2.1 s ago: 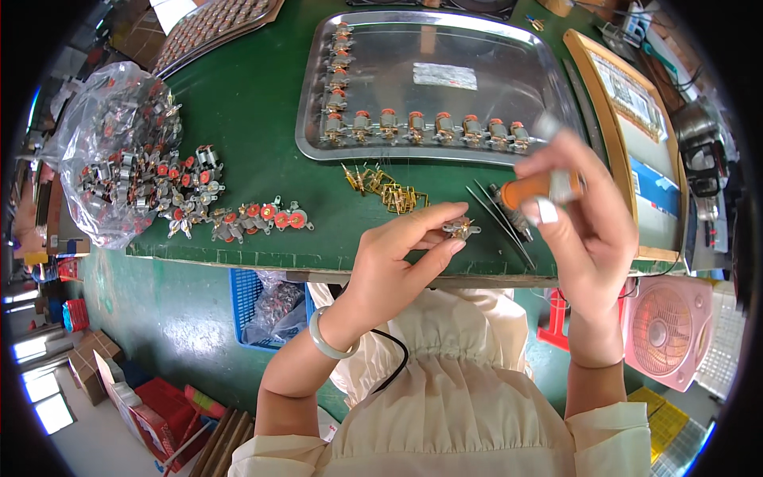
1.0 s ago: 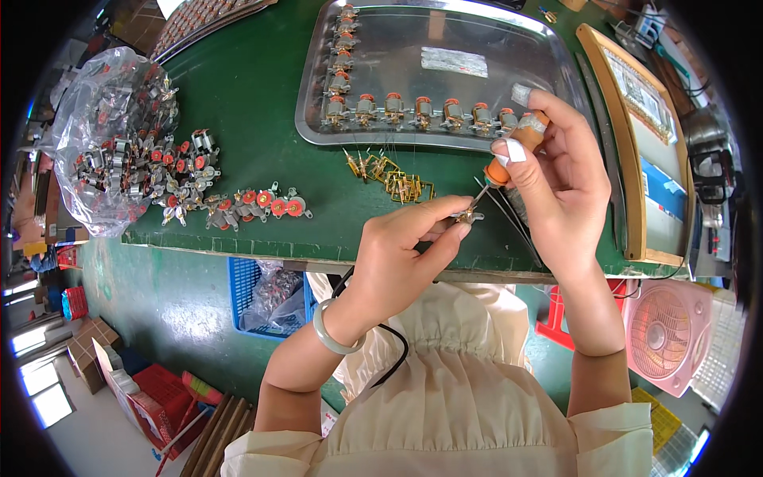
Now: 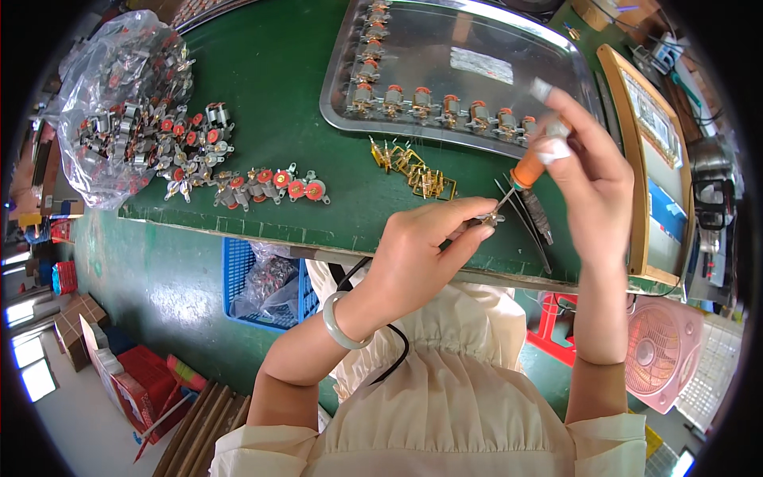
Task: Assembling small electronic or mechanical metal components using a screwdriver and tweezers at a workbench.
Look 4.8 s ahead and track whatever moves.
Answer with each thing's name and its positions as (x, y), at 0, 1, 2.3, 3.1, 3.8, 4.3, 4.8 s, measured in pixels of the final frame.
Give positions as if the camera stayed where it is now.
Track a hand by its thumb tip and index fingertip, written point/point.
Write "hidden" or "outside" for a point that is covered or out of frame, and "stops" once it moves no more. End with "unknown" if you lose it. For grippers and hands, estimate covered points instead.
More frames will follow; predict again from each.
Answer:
orange-handled screwdriver: (531, 166) (539, 181) (558, 242) (539, 236) (538, 237) (540, 233) (544, 246)
metal component with brass frame: (488, 219) (489, 220) (481, 213) (487, 199) (489, 192) (486, 193) (458, 166)
metal tweezers: (527, 224) (527, 224) (527, 224) (527, 224) hidden hidden (508, 197)
left hand: (481, 233)/(488, 202) (482, 231)/(489, 203) (453, 193)/(477, 178) (465, 205)/(462, 188) (466, 201)/(460, 187) (464, 199)/(460, 184) (429, 170)/(435, 158)
right hand: (545, 146)/(546, 96) (528, 153)/(558, 162) (534, 215)/(520, 193) (503, 223)/(483, 208) (507, 218)/(493, 195) (495, 221)/(496, 202) (519, 217)/(534, 202)

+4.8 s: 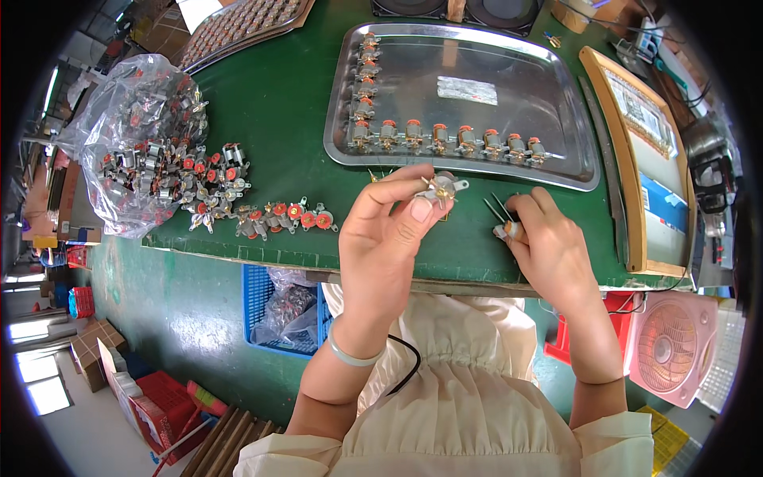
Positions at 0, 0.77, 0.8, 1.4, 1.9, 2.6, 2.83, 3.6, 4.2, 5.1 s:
orange-handled screwdriver: (528, 252) (534, 270) (535, 269) (555, 246) (547, 269) (547, 284) (553, 247) (542, 264) (545, 244) (589, 203)
metal component with brass frame: (441, 190) (465, 198) (466, 198) (469, 201) (463, 204) (474, 220) (472, 224) (454, 202) (458, 202) (564, 176)
metal tweezers: (500, 212) (498, 224) (499, 223) (516, 258) (502, 247) (498, 256) (519, 276) (494, 238) (508, 254) (576, 235)
left hand: (416, 196)/(421, 185) (460, 223)/(447, 199) (461, 224)/(448, 199) (466, 229)/(454, 200) (464, 229)/(448, 210) (466, 248)/(453, 219) (466, 248)/(454, 227) (452, 224)/(451, 216) (455, 224)/(451, 216) (526, 233)/(509, 175)
right hand: (512, 229)/(524, 214) (512, 250)/(508, 221) (511, 250)/(508, 222) (521, 255)/(504, 250) (511, 263)/(509, 244) (508, 266)/(506, 252) (516, 266)/(500, 263) (501, 253)/(501, 241) (508, 250)/(503, 247) (586, 206)/(586, 192)

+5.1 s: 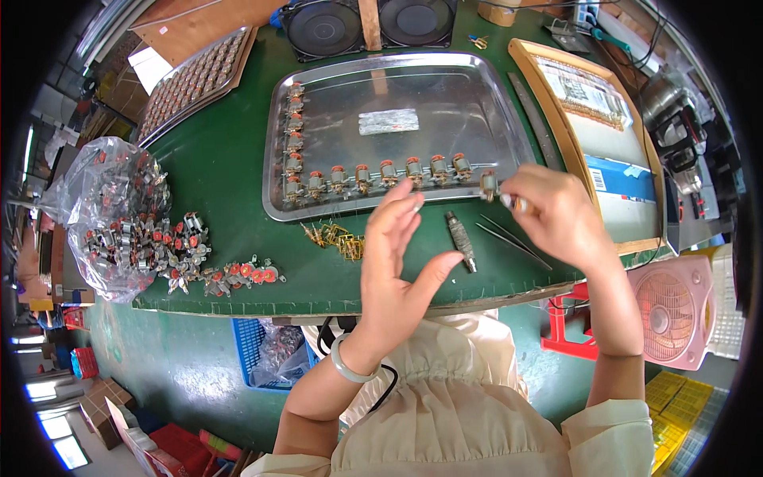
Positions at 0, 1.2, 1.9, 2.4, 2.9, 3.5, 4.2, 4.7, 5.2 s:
orange-handled screwdriver: (521, 205) (534, 240) (528, 249) (533, 250) (523, 279) (535, 265) (516, 255) (521, 203) (522, 166)
metal component with brass frame: (489, 185) (469, 224) (467, 228) (440, 229) (439, 231) (439, 231) (465, 234) (484, 161) (481, 165)
metal tweezers: (513, 241) hidden hidden (502, 231) (486, 258) (484, 260) (507, 246) (518, 238) (518, 238)
left hand: (452, 253)/(420, 203) (470, 254)/(458, 230) (468, 257)/(450, 233) (443, 249)/(431, 247) (443, 250)/(441, 245) (442, 248)/(433, 247) (467, 264)/(428, 226) (222, 429)/(258, 410) unknown
right hand: (519, 209)/(514, 196) (502, 244)/(500, 230) (495, 249)/(493, 228) (514, 254)/(521, 237) (494, 281)/(494, 257) (498, 279)/(497, 265) (503, 248)/(497, 229) (515, 168)/(508, 162) (514, 168)/(506, 152)

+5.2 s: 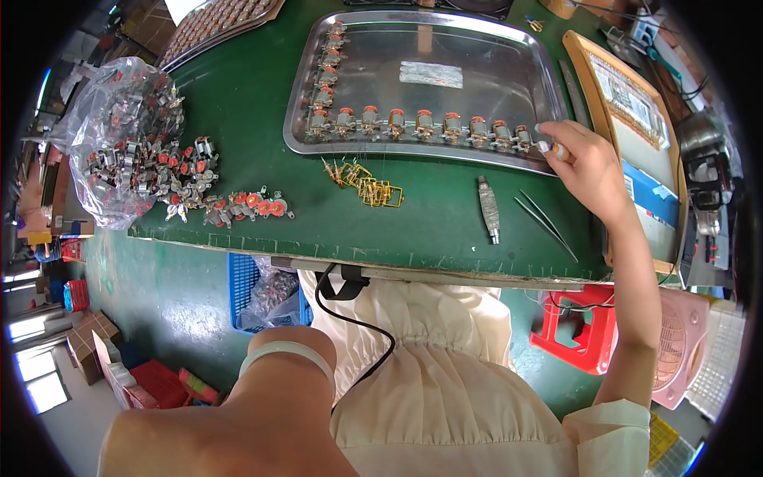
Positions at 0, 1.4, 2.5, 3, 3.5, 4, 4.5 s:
orange-handled screwdriver: (560, 151) (566, 150) (561, 178) (496, 202) (417, 233) (339, 263) (376, 252)
cluster of red-capped metal components: (243, 206) (243, 206) (250, 206) (253, 231) (266, 209) (243, 204) (243, 204)
red-capped metal component: hidden hidden hidden hidden hidden (301, 237) (326, 222)
right hand: (552, 151)/(547, 134) (556, 148)/(552, 129) (514, 168)/(507, 146) (297, 252)/(299, 221) (318, 229)/(316, 199) (320, 257)/(282, 215) (351, 249)/(325, 204)

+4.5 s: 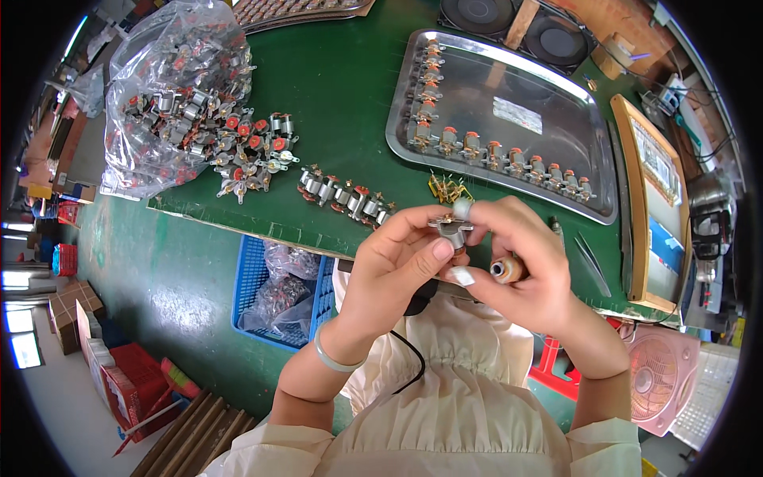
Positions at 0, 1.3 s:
orange-handled screwdriver: (507, 270) (546, 209)
red-capped metal component: (453, 234) (451, 209)
left hand: (446, 245)/(452, 206) (452, 224)/(448, 191)
right hand: (470, 264)/(472, 218) (512, 222)/(516, 197)

